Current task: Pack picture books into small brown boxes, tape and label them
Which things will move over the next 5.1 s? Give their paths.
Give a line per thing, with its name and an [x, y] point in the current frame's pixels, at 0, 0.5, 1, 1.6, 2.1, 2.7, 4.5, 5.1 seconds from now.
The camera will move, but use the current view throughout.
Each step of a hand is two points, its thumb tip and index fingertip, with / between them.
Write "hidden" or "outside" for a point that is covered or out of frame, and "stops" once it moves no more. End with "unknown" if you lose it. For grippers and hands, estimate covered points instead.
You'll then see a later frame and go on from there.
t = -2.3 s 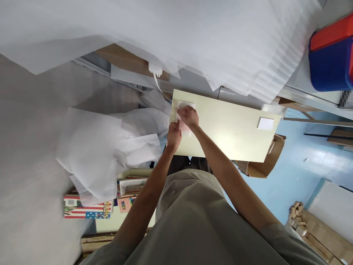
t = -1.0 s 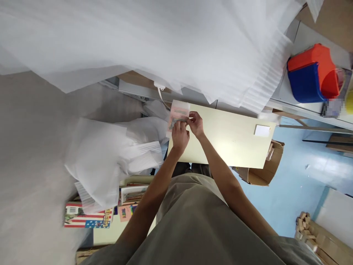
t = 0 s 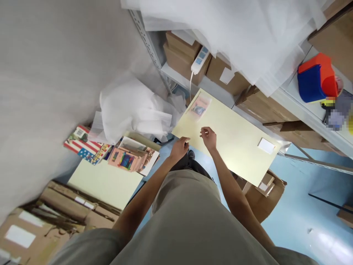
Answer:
small brown box with white labels: [25, 237] [25, 237] [25, 237] [30, 239] [23, 248] outside hidden [105, 226]
left hand: [187, 144]/[191, 140] [158, 184]/[158, 184] [73, 255]/[76, 250] [61, 254]/[46, 247] outside/[35, 257] outside unknown
right hand: [202, 130]/[201, 130] [175, 180]/[176, 177] [84, 255]/[99, 238] outside outside outside outside/[48, 257] [142, 248]/[152, 223]

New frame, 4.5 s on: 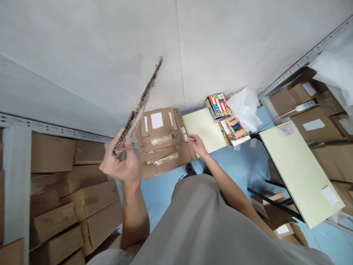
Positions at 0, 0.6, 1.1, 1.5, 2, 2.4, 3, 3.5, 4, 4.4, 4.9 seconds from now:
small brown box with white labels: hidden [259, 139] [334, 172] [343, 176] [332, 169] [334, 166] [335, 167] [331, 168] [339, 167] [329, 169] [331, 170]
right hand: [186, 137]/[189, 137] [294, 156]/[288, 153] outside/[350, 194] outside [347, 189]/[344, 191] [349, 183]/[342, 179] outside/[346, 178] [352, 183]/[339, 180] [351, 183]/[343, 181] [343, 184]/[338, 183] [345, 184]/[336, 182]

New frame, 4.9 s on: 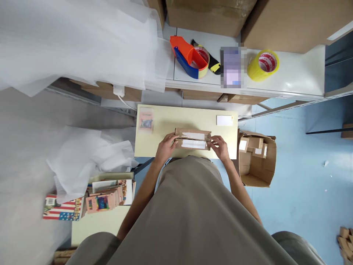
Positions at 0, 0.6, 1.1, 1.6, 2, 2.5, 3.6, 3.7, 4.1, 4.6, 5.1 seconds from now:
small brown box with white labels: [193, 139] [192, 140] [193, 136] [191, 136] [191, 136] [191, 136] [191, 136] [191, 136] [191, 136] [191, 136] [183, 137]
orange and blue tape dispenser: [189, 57] [189, 57] [189, 57] [189, 57] [187, 56] [184, 66] [180, 145] [179, 147] [180, 151] [197, 155] [189, 146]
left hand: [176, 141]/[179, 136] [175, 139]/[178, 138] [175, 135]/[178, 134] [179, 128]/[181, 125] [182, 91]/[187, 86] [174, 110]/[177, 104] [153, 146]/[158, 136] [152, 146]/[158, 139] [157, 144]/[160, 144] [160, 140]/[164, 141] [175, 135]/[177, 137]
right hand: [208, 142]/[207, 139] [208, 141]/[207, 139] [209, 137]/[207, 135] [212, 130]/[210, 126] [189, 75]/[192, 60] [184, 79]/[187, 75] [179, 157]/[183, 148] [180, 158]/[183, 149] [175, 160]/[184, 149] [186, 159]/[201, 161] [178, 148]/[194, 151]

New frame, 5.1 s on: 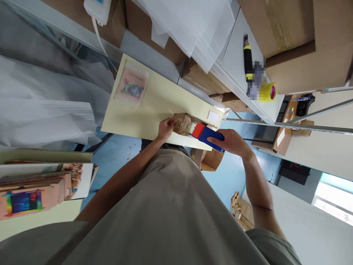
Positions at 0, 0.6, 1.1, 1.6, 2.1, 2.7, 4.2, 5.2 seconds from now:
small brown box with white labels: [186, 124] [189, 127] [189, 129] [194, 132] [197, 131] [197, 126] [191, 126] [191, 125]
orange and blue tape dispenser: [207, 137] [208, 138] [207, 139] [207, 138] [202, 136] [198, 129] [202, 136] [205, 127]
left hand: [177, 120]/[177, 122] [189, 140]/[191, 115] [186, 133]/[193, 121] [186, 135]/[191, 124] [189, 132]/[183, 128] [187, 122]/[184, 123] [178, 117]/[174, 118] [178, 119]/[175, 119]
right hand: [207, 137]/[217, 143] [206, 139]/[215, 142] [206, 141]/[216, 144] [206, 139]/[214, 142] [208, 138]/[210, 137] [205, 131]/[208, 129] [209, 137]/[210, 138] [213, 128]/[206, 133]

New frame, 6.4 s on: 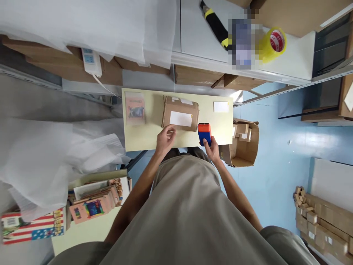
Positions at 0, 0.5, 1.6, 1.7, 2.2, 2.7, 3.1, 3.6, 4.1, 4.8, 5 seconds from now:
orange and blue tape dispenser: [205, 134] [224, 146] [220, 134] [217, 131] [213, 130] [215, 130] [206, 140] [201, 140] [201, 143] [203, 138] [205, 135]
left hand: [175, 131]/[175, 125] [224, 142]/[220, 133] [190, 136]/[190, 136] [187, 133]/[188, 133] [185, 125]/[179, 126] unknown
right hand: [204, 138]/[205, 140] [222, 153]/[223, 145] [222, 138]/[224, 131] [218, 136]/[221, 129] [213, 135]/[217, 130] [214, 135]/[218, 130] [206, 145]/[208, 140] [202, 146]/[202, 139] [203, 148]/[203, 141] [204, 142]/[206, 139] [205, 139]/[207, 137]

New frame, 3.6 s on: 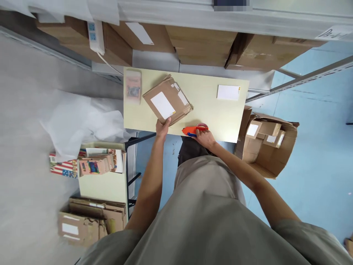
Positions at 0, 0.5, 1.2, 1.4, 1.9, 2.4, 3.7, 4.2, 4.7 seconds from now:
small brown box with white labels: [168, 101] [168, 101] [168, 101] [169, 103] [164, 103] hidden [128, 91] [165, 102] [167, 104]
orange and blue tape dispenser: [194, 131] [194, 134] [197, 129] [198, 125] [196, 116] [196, 82] outside stops
left hand: [172, 116]/[166, 116] [171, 116]/[167, 115] [174, 115]/[170, 115] [175, 116]/[174, 117] [176, 117]/[174, 117] unknown
right hand: [192, 137]/[196, 130] [193, 141]/[196, 133] [194, 134]/[200, 131] [195, 130]/[200, 129] [194, 118]/[195, 118] [186, 91]/[197, 88] outside [192, 125]/[191, 125] [170, 123]/[175, 120]

